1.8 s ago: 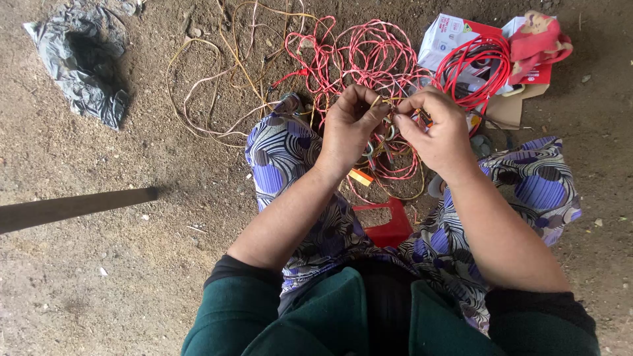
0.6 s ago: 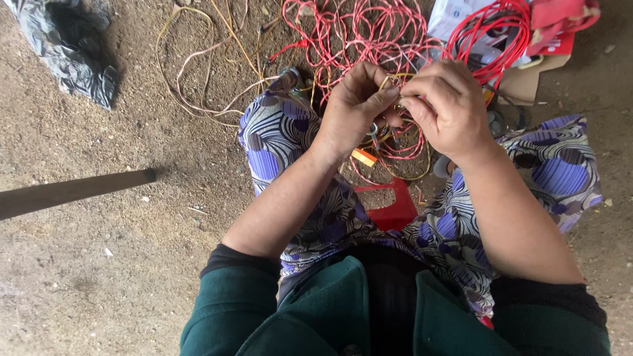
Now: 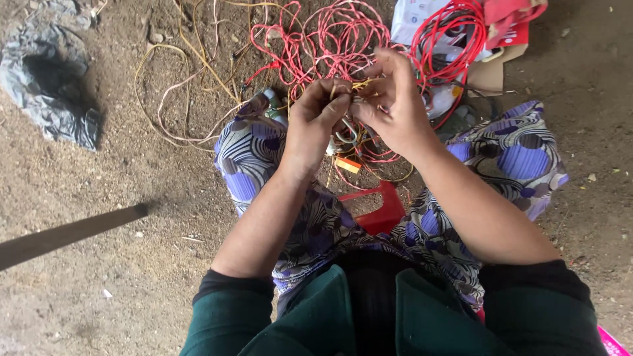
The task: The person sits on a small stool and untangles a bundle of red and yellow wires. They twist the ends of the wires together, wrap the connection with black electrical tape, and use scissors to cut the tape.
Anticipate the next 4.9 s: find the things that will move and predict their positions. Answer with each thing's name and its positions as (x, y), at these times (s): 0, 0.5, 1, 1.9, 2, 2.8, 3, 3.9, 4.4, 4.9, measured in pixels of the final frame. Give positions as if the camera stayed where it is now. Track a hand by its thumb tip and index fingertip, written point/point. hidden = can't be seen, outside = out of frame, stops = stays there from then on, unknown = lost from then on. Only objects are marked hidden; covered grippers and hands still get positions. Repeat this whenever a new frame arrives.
yellow wire: (356, 87) (356, 88) (354, 89) (346, 98) (346, 99) (357, 91) (358, 91) (352, 94) (354, 95) (357, 92)
left hand: (344, 101)/(348, 87) (347, 104)/(344, 102) (350, 106)/(345, 104) (338, 97)/(343, 103) (341, 99)/(343, 105) (349, 107)/(353, 104) (351, 109)/(356, 107) (367, 135)/(360, 129) (349, 113)/(339, 106) (346, 98)/(357, 100)
right hand: (353, 112)/(378, 53) (355, 109)/(358, 111) (358, 109)/(360, 110) (354, 114)/(351, 109) (352, 110)/(350, 108) (359, 106)/(368, 104) (362, 103)/(366, 95) (362, 114)/(369, 109) (375, 93)/(375, 91) (376, 90)/(378, 84)

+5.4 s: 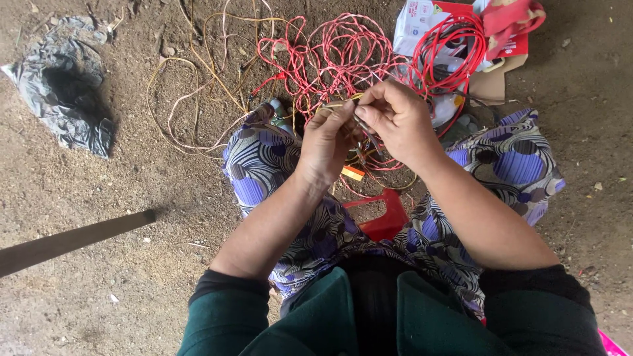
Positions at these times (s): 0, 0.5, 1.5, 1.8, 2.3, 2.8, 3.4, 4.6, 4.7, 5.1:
yellow wire: (353, 98) (352, 95) (342, 98) (342, 102) (334, 103) (346, 98) (345, 97) (328, 100) (329, 101) (336, 101)
left hand: (349, 103)/(348, 109) (351, 106)/(349, 107) (356, 106)/(354, 105) (362, 114)/(360, 108) (350, 109)/(360, 110) (377, 115)/(378, 112) (358, 105)/(357, 109) (341, 102)/(345, 105) (343, 103)/(346, 105) (353, 109)/(358, 112)
right hand: (362, 108)/(364, 104) (366, 122)/(362, 111) (363, 111)/(354, 97) (370, 106)/(358, 89) (360, 108)/(362, 103) (382, 107)/(374, 113) (371, 111)/(368, 93) (362, 109)/(356, 113) (362, 108)/(357, 111) (366, 116)/(362, 118)

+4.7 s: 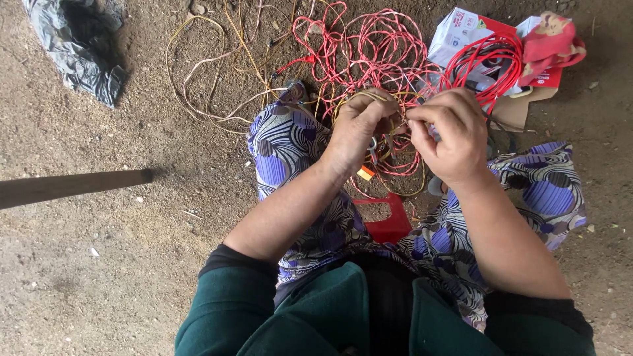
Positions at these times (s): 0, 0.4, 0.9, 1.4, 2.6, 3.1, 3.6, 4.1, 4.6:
yellow wire: (381, 97) (387, 99) (395, 104) (393, 106) (391, 104) (388, 101) (387, 103) (394, 114) (386, 111)
left hand: (394, 102)/(395, 105) (403, 111)/(404, 115) (404, 123)/(403, 120) (397, 131)/(398, 127) (395, 123)/(394, 118) (394, 122)/(393, 117) (395, 126)/(396, 127) (396, 138)/(398, 130) (388, 129)/(387, 121)
right hand: (415, 112)/(411, 113) (416, 121)/(412, 122) (413, 124)/(415, 123) (415, 124)/(412, 123) (411, 120)/(407, 117) (409, 116)/(408, 109) (411, 122)/(406, 129) (408, 141)/(398, 144) (410, 131)/(404, 129)

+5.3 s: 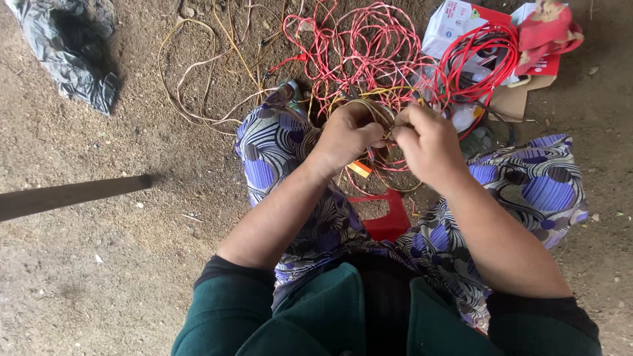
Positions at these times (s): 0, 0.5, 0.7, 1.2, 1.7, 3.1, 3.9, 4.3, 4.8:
yellow wire: (378, 111) (395, 117) (397, 114) (397, 116) (398, 109) (394, 108) (394, 103) (389, 110) (391, 111)
left hand: (381, 131)/(386, 122) (384, 126)/(388, 121) (387, 126)/(387, 123) (387, 128)/(389, 121) (397, 137)/(397, 127) (391, 128)/(391, 119) (385, 119)/(393, 112) (367, 105)/(377, 110) (370, 101)/(379, 106)
right hand: (399, 125)/(396, 128) (410, 122)/(407, 125) (410, 124)/(405, 128) (412, 121)/(409, 120) (414, 111)/(411, 111) (421, 114)/(429, 79) (405, 110)/(410, 111) (406, 121)/(405, 114) (406, 116)/(405, 117)

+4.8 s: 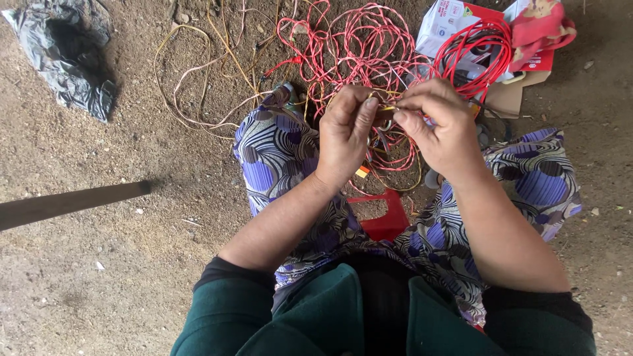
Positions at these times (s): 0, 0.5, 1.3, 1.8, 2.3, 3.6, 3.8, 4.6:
yellow wire: (387, 107) (388, 112) (384, 110) (382, 110) (377, 111) (374, 110) (375, 111) (387, 103)
left hand: (365, 97)/(374, 102) (371, 100)/(379, 103) (368, 103)/(375, 110) (366, 102)/(368, 106) (361, 94)/(367, 100) (355, 93)/(359, 95) (357, 94)/(361, 96) (397, 127)/(387, 117)
right hand: (402, 111)/(401, 113) (398, 118)/(405, 119) (398, 123)/(397, 126) (404, 127)/(404, 127) (386, 138)/(388, 105) (397, 124)/(396, 134) (393, 124)/(397, 127) (403, 122)/(401, 126)

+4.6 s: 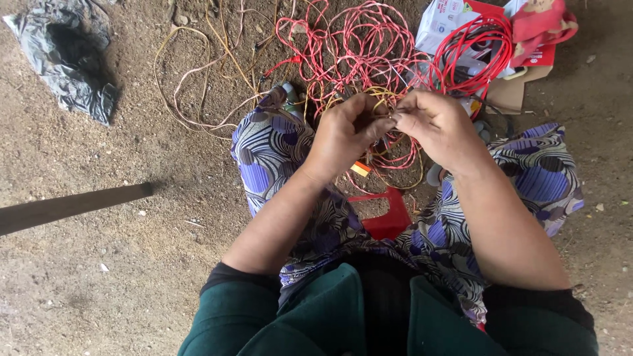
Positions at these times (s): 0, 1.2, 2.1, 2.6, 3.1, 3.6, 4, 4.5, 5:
yellow wire: (384, 102) (373, 98) (376, 100) (375, 99) (373, 98) (376, 95) (370, 101) (377, 104) (385, 107)
left hand: (394, 126)/(384, 116) (371, 107)/(367, 111) (372, 107)/(365, 113) (376, 118)/(367, 120) (370, 110)/(365, 116) (374, 109)/(367, 114) (372, 109)/(363, 113) (388, 121)/(376, 119) (384, 142)/(375, 132)
right hand: (400, 120)/(399, 125) (392, 116)/(398, 120) (394, 122)/(391, 134) (381, 130)/(401, 133) (378, 125)/(399, 131) (390, 129)/(382, 142) (379, 126)/(390, 135) (391, 125)/(397, 125) (415, 101)/(414, 104)

